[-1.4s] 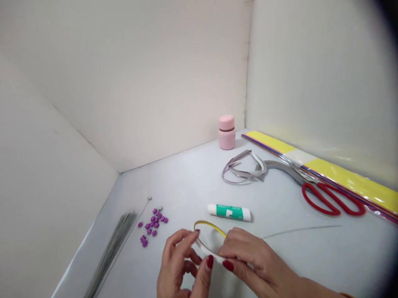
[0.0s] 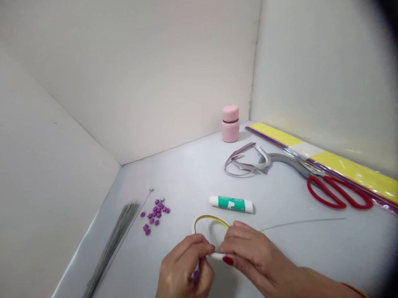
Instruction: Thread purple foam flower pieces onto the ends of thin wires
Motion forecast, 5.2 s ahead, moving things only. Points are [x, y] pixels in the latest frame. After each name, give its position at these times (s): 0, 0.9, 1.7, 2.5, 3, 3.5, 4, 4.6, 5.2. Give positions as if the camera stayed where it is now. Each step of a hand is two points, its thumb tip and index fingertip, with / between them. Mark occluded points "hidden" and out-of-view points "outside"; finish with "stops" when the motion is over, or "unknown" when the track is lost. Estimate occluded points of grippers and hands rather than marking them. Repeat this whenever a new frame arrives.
white tape roll with yellow core: [212, 237] [211, 239] [219, 224] [217, 222] [195, 255] [171, 247] hidden hidden hidden
left hand: [198, 257]/[215, 254] [195, 255]/[214, 256] [202, 248]/[213, 247] [193, 242]/[191, 243] [184, 264]/[192, 256] [180, 265]/[188, 250] [178, 269]/[188, 267] [170, 278]/[178, 278] [174, 286]/outside
right hand: [226, 257]/[222, 267] [224, 257]/[222, 270] [230, 245]/[227, 261] [227, 240]/[223, 250] [214, 257]/[207, 268] [203, 255]/[204, 267] [207, 262]/[198, 277] [201, 269]/[200, 261] [205, 290]/[187, 288]

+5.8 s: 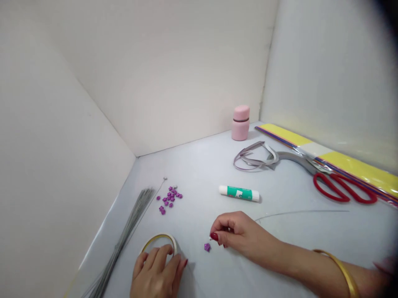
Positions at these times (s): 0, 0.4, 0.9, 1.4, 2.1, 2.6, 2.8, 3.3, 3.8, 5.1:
white tape roll with yellow core: [158, 254] [165, 259] stops
purple foam flower piece: [207, 247] [207, 247] [208, 245] [212, 244] [210, 240] [210, 241] [210, 241] [206, 235] [209, 234] [207, 237]
left hand: [174, 258]/[179, 258] [185, 251]/[184, 258] [206, 251]/[209, 244] [214, 247]/[218, 248] [214, 242]/[217, 244] [210, 243]/[217, 247] [210, 244]/[215, 248] [209, 238]/[211, 237] [211, 239]/[210, 234] [215, 242]/[210, 239]

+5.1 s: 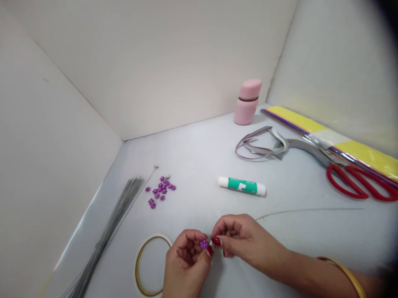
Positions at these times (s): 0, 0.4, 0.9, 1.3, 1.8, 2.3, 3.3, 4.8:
purple foam flower piece: [204, 244] [204, 243] [209, 242] [208, 243] [210, 245] [211, 244] [212, 240] [214, 246]
left hand: [213, 248]/[206, 243] [216, 246]/[206, 238] [215, 249]/[212, 240] [212, 245]/[211, 239] [213, 249]/[217, 247] [215, 249]/[217, 243] [213, 241]/[214, 238] [214, 252]/[219, 246]
right hand: [215, 240]/[214, 243] [216, 237]/[216, 243] [218, 232]/[219, 241] [217, 236]/[220, 243] [221, 244]/[218, 250] [221, 242]/[219, 249] [216, 237]/[215, 244] [213, 244]/[220, 248]

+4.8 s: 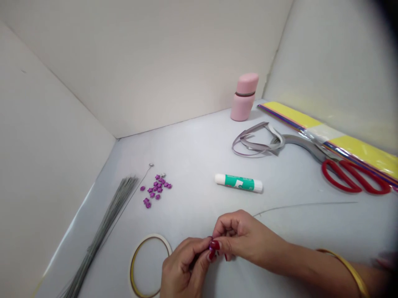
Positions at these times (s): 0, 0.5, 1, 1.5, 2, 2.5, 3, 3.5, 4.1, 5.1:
left hand: [211, 252]/[216, 245] [211, 251]/[213, 241] [212, 251]/[213, 242] [212, 249]/[212, 241] [211, 248]/[211, 240] [209, 249]/[213, 240] [209, 248]/[211, 238] [206, 249]/[213, 240] [205, 250]/[213, 240] [209, 246]/[209, 238]
right hand: [210, 244]/[217, 248] [212, 245]/[216, 247] [212, 244]/[216, 252] [213, 240]/[214, 252] [217, 241]/[212, 246] [219, 240]/[215, 247] [216, 239]/[213, 246] [219, 241]/[213, 251] [216, 240]/[213, 248] [216, 239]/[215, 247]

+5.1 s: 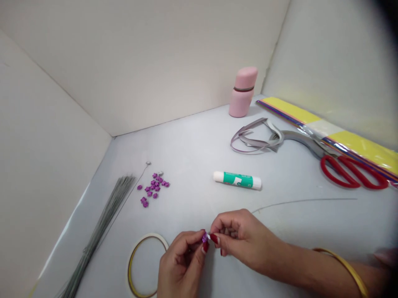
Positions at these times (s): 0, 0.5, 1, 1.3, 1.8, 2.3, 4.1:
purple foam flower piece: [205, 238] [200, 237] [204, 235] [206, 236] [209, 240] [212, 243] [214, 245]
thin grey wire: [284, 201] [284, 201] [288, 207] [285, 218] [278, 218] [275, 218] [273, 223]
left hand: [207, 245]/[207, 236] [207, 242]/[202, 233] [210, 242]/[203, 233] [213, 243]/[206, 234] [213, 246]/[209, 238] [212, 249]/[214, 241] [213, 252]/[216, 243]
right hand: [214, 237]/[213, 246] [232, 203]/[233, 208] [230, 223]/[234, 229] [230, 228]/[229, 238] [228, 236]/[227, 248] [231, 240]/[230, 251] [237, 247]/[228, 255]

